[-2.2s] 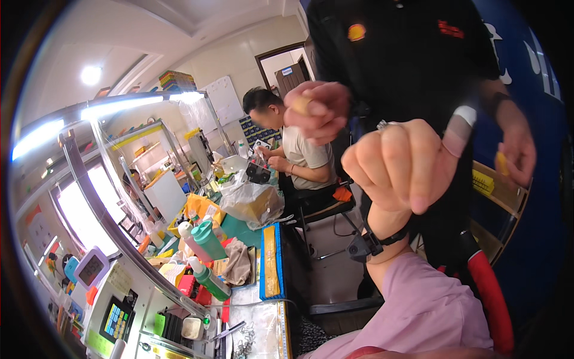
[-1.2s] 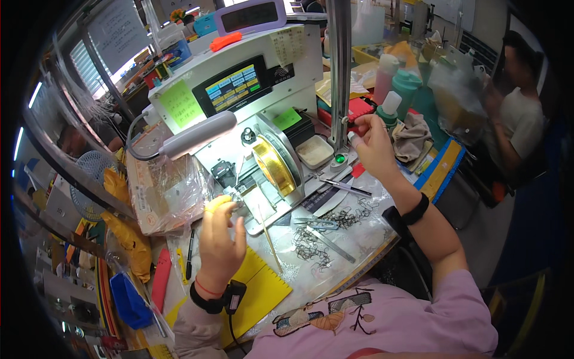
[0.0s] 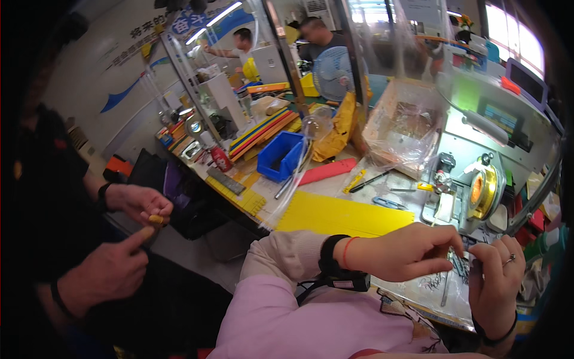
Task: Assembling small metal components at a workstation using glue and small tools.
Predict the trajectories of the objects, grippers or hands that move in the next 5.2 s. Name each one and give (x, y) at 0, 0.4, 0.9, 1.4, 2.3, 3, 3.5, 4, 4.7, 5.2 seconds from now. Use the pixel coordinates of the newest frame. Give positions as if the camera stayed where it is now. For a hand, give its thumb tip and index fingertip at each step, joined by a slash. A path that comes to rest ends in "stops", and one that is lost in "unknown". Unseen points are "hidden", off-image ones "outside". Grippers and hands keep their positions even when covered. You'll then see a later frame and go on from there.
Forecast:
thin clear fishing line: (466, 251) (398, 217) hidden hidden hidden hidden hidden hidden (280, 122) (280, 132)
left hand: (444, 273)/(462, 248) (320, 202)/(324, 200) (297, 185)/(301, 186) (313, 195)/(316, 197) (312, 195)/(314, 198) (319, 190)/(321, 192) (318, 189)/(320, 193) (226, 153)/(230, 157) (177, 144)/(182, 145) (182, 149)/(187, 151)
right hand: (482, 264)/(480, 258) (489, 241)/(489, 237) (508, 207)/(506, 211) unknown

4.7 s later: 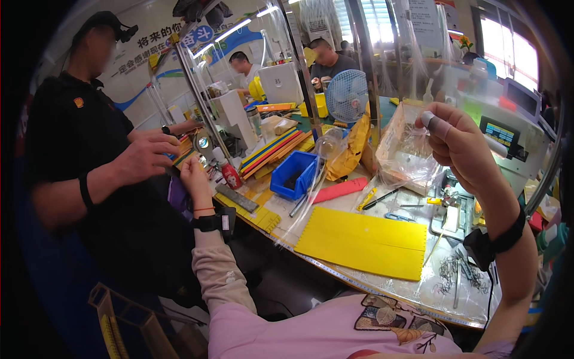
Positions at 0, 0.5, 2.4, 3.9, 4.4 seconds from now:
thin clear fishing line: (309, 139) (309, 149) (320, 157) hidden hidden
left hand: (192, 156)/(198, 158) (197, 161)/(202, 164) (209, 160)/(213, 162) (343, 187)/(346, 173) (373, 218)/(376, 211)
right hand: (426, 115)/(419, 125) (428, 131)/(423, 142) (442, 142)/(438, 153) unknown

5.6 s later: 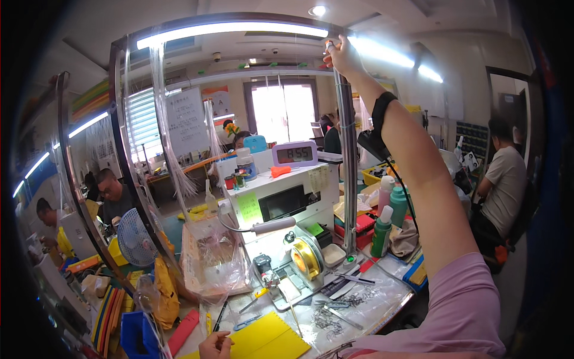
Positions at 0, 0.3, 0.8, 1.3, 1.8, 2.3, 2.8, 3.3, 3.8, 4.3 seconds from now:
thin clear fishing line: (326, 47) (319, 64) (308, 92) (299, 117) hidden hidden hidden hidden hidden hidden
left hand: (228, 340)/(228, 334) (227, 340)/(226, 335) (226, 340)/(225, 334) (227, 341)/(226, 335) (226, 340)/(225, 333) (226, 340)/(226, 334) (216, 332)/(215, 328) (229, 327)/(229, 323) (222, 330)/(223, 326) (237, 341)/(238, 334)
right hand: (326, 43)/(338, 37) (325, 38)/(341, 28) (327, 43)/(335, 32) (299, 117)/(305, 109) (308, 162)/(306, 156) (374, 301)/(362, 295) (360, 310)/(357, 309) (394, 291)/(391, 293) (433, 241)/(425, 238) (394, 276)/(387, 281)

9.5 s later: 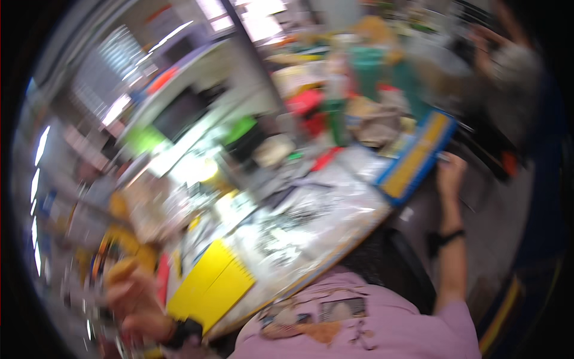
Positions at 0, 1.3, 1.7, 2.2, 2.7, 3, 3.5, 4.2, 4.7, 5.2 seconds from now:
small metal fishing hook: hidden hidden hidden hidden hidden (271, 255) (265, 254) (252, 239) (215, 212) (206, 226)
left hand: (127, 330)/(126, 276) (339, 308)/(339, 255) (346, 306)/(345, 273) (267, 261)/(260, 239) (260, 249)/(260, 240) (265, 257)/(264, 251) (260, 256)/(260, 252) (248, 244)/(245, 242) (218, 223)/(207, 222) (205, 234)/(198, 232)
right hand: (443, 161)/(444, 155) outside (227, 351)/(230, 353) (320, 195)/(317, 182) (303, 245)/(294, 240) (289, 263)/(278, 259) (280, 263)/(277, 261) (271, 241)/(262, 228) (224, 210)/(225, 209) (214, 224)/(208, 218)

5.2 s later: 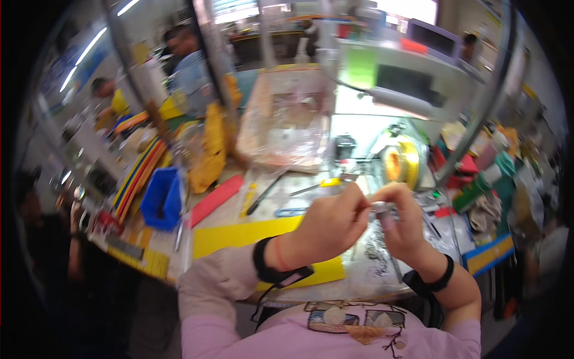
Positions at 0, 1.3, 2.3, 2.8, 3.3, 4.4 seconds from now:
small metal fishing hook: (371, 205) (360, 172) hidden hidden hidden hidden
yellow-handled machine lever: (331, 183) hidden (318, 182) (327, 185) (332, 182) (342, 188)
left hand: (366, 212)/(361, 204) (331, 174)/(348, 156) (314, 200)/(309, 180) (317, 211)/(313, 196) (319, 197)/(319, 188) (342, 220)/(344, 211)
right hand: (377, 207)/(380, 199) (360, 183)/(360, 180) (351, 167)/(354, 169) (459, 212)/(460, 208) (491, 266)/(493, 266) (465, 265)/(467, 260)

